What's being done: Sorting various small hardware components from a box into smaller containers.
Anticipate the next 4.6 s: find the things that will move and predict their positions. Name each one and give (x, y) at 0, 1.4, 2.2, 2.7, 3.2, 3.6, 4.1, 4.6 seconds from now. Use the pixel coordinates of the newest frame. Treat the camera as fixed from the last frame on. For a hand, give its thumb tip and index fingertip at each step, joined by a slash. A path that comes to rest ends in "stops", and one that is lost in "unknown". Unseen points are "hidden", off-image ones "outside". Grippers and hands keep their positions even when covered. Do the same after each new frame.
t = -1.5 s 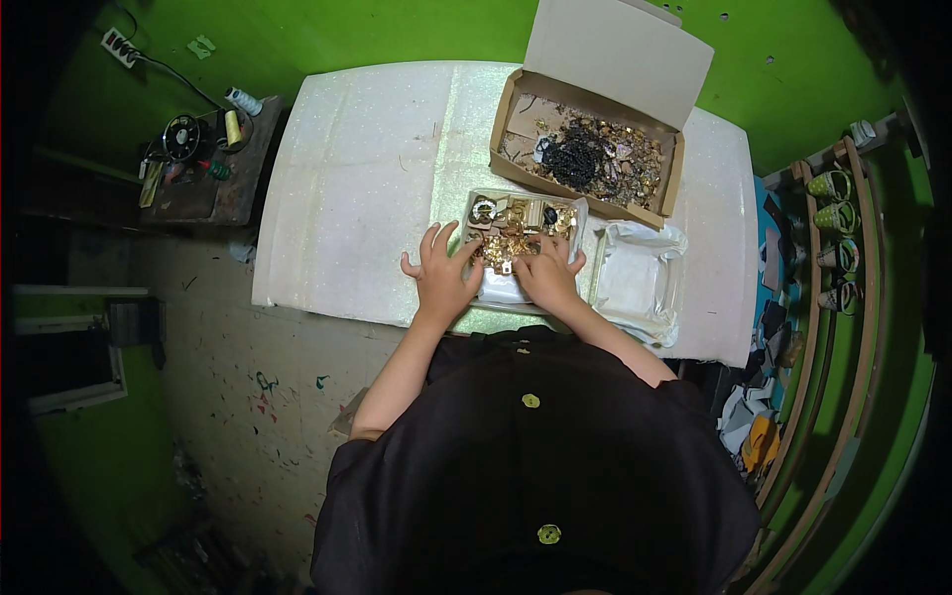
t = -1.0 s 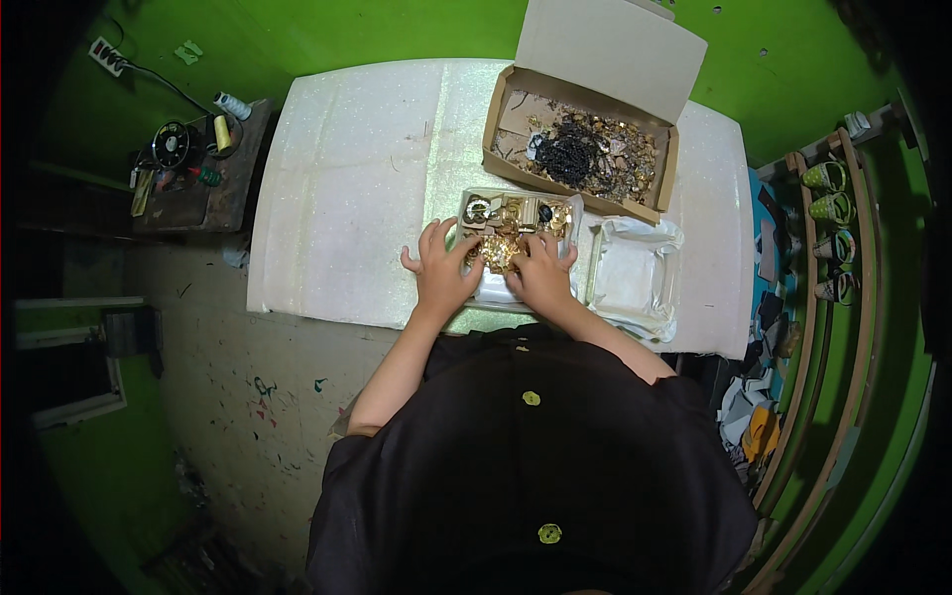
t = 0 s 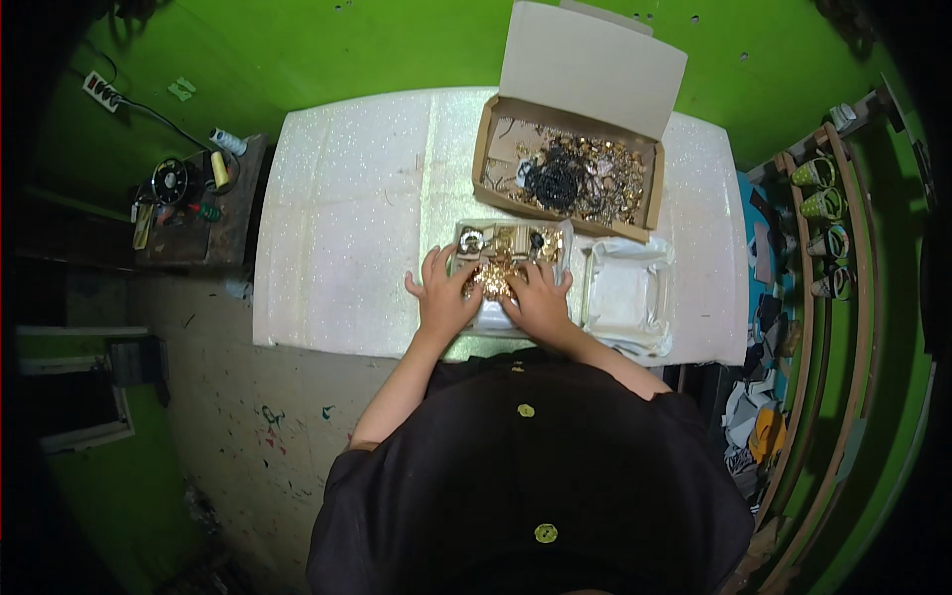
tangled clump of small black hardware: (555, 178) (539, 115) (513, 161) stops
left hand: (478, 290)/(476, 266) (500, 183)/(481, 150) (499, 184)/(483, 151) (500, 184)/(485, 152) (529, 154)/(537, 142) (530, 153)/(532, 147) (521, 141)/(525, 130) (487, 155)/(481, 131)
right hand: (505, 302)/(510, 281) (547, 122)/(561, 110) (546, 167)/(548, 161) (547, 177)/(555, 171) (553, 161)/(557, 153) (555, 156)/(559, 146) (537, 144)/(542, 151) (579, 146)/(579, 144)

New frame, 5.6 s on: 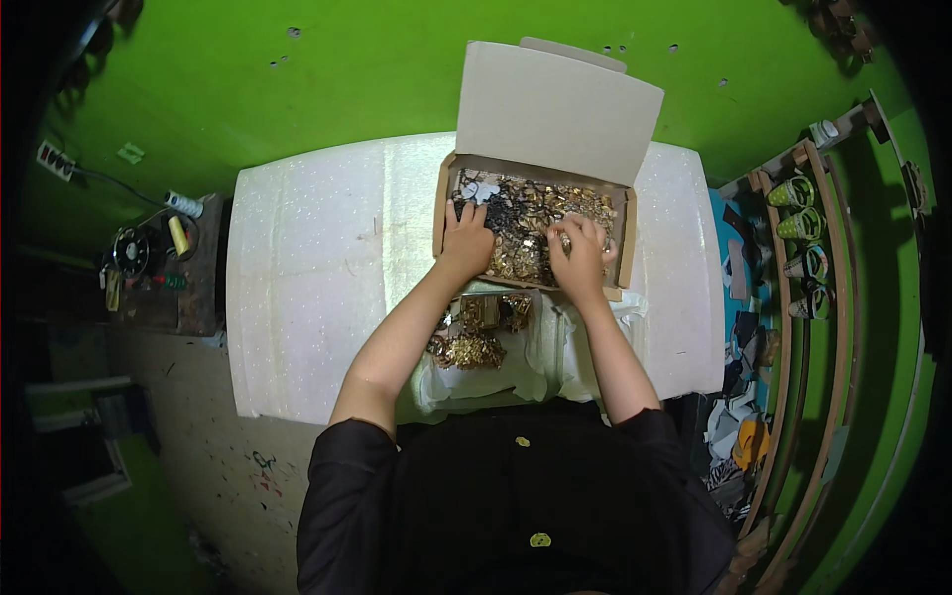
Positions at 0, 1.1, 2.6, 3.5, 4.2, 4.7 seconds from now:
tangled clump of small black hardware: (485, 213) (485, 213) (485, 213) (485, 213) (489, 194) (463, 236)
left hand: (481, 261)/(483, 251) (469, 263)/(466, 260) (428, 329)/(430, 306) (458, 262)/(447, 223) (436, 253)/(421, 220) (442, 248)/(428, 212)
right hand: (552, 239)/(551, 236) (554, 275)/(558, 269) (469, 318)/(465, 294) (556, 243)/(555, 224) (501, 210)/(508, 196) (528, 224)/(530, 190)

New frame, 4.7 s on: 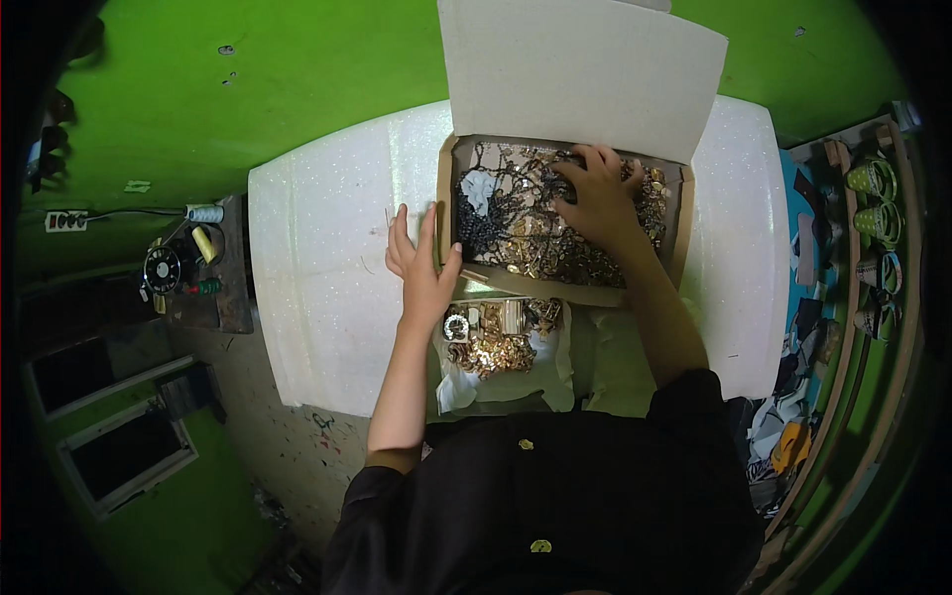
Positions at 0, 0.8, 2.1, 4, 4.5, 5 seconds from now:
left hand: (455, 247)/(433, 208) (511, 223)/(499, 181) (484, 225)/(477, 184) (550, 313)/(549, 287) (521, 362)/(519, 353) (454, 356)/(450, 350)
right hand: (557, 209)/(559, 167) (583, 236)/(585, 215) (580, 246)/(564, 242) (606, 297)/(613, 290) (545, 369)/(550, 355) (527, 385)/(525, 362)

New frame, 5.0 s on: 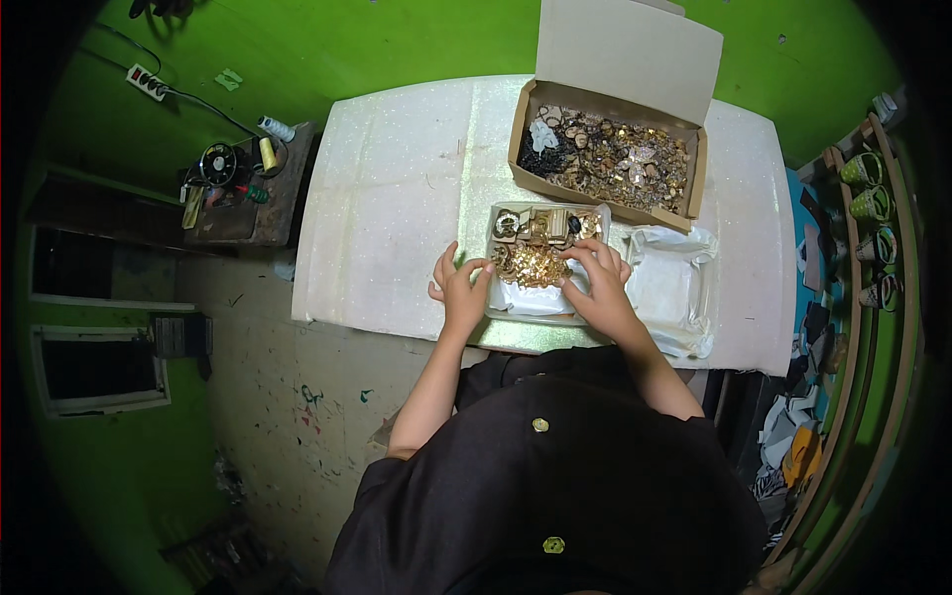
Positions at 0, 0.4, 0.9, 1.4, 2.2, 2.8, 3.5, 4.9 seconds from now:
left hand: (492, 271)/(488, 268) (493, 256)/(489, 257) (492, 255)/(483, 240) (544, 228)/(536, 190) (566, 246)/(569, 210) (565, 245)/(568, 209) (566, 245)/(572, 207) (513, 193)/(514, 187)
right hand: (564, 286)/(566, 259) (582, 287)/(584, 261) (596, 277)/(598, 253) (654, 242)/(658, 221) (616, 215)/(597, 167) (605, 204)/(605, 198) (599, 210)/(600, 202) (562, 200)/(563, 198)

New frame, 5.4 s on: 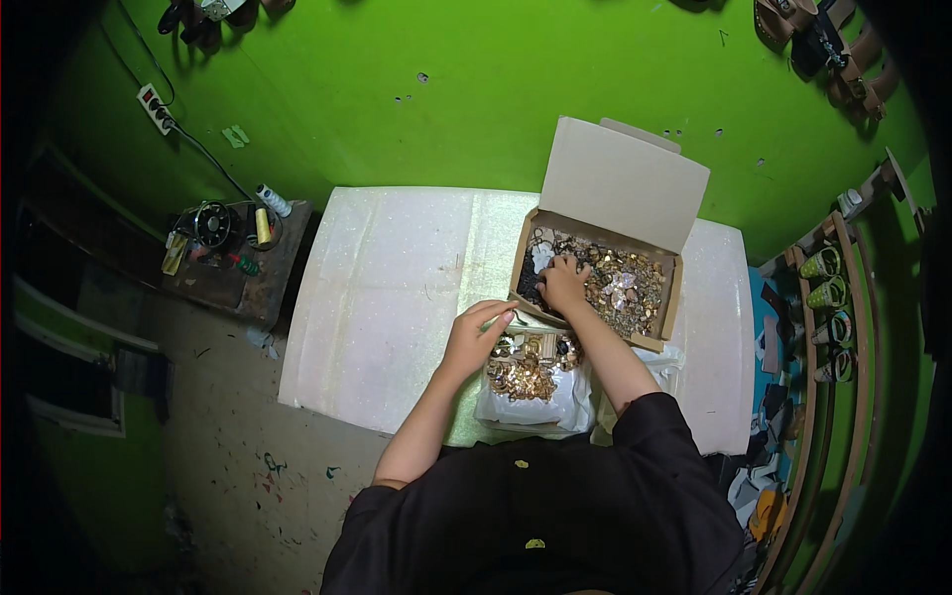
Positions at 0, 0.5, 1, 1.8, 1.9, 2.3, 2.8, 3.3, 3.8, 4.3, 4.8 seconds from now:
small bundle of black cords: hidden (558, 262) (551, 248) (564, 340) (561, 345) (560, 339) (596, 352) (601, 353) (612, 354) (623, 358) (622, 361)
left hand: (511, 317)/(516, 305) (527, 291)/(531, 281) (519, 244)/(523, 248) (554, 321)/(557, 311) (556, 329)/(557, 317) (549, 340)/(553, 307) (537, 350)/(547, 342) (550, 349)/(553, 341) (572, 381)/(573, 368) (572, 398)/(574, 387) (568, 396)/(570, 385)
right hand: (539, 291)/(541, 280) (553, 257)/(560, 251) (548, 233)/(557, 231) (560, 323)/(557, 307) (552, 342)/(549, 329) (567, 338)/(571, 332) (594, 346)/(594, 341) (601, 347)/(601, 345) (618, 345)/(614, 341) (625, 351)/(619, 345) (625, 354)/(620, 349)

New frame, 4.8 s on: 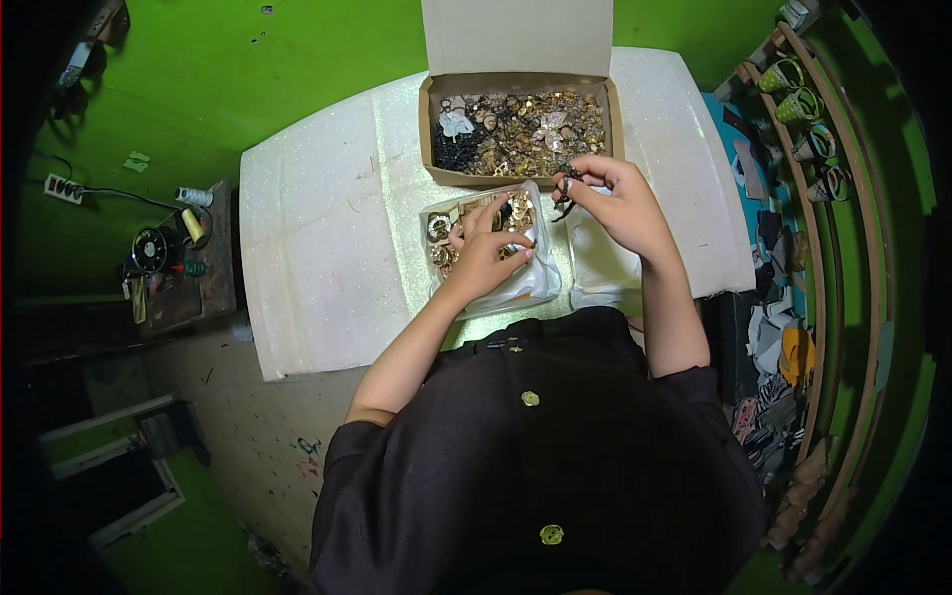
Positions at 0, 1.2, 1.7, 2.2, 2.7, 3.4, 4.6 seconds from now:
small bundle of black cords: (564, 195) (528, 256) stops
looped black cord: hidden hidden hidden hidden hidden (453, 131) (467, 80)
left hand: (529, 259)/(528, 247) (497, 249)/(493, 229) (490, 245)/(482, 221) (463, 240)/(443, 204) (452, 233)/(432, 202) (456, 230)/(433, 204) (482, 110)/(430, 69)
right hand: (566, 186)/(559, 184) (537, 257)/(542, 249) (538, 258)/(539, 205) (497, 198)/(497, 164) (458, 167)/(470, 154) (457, 120)/(457, 117) (470, 50)/(455, 47)

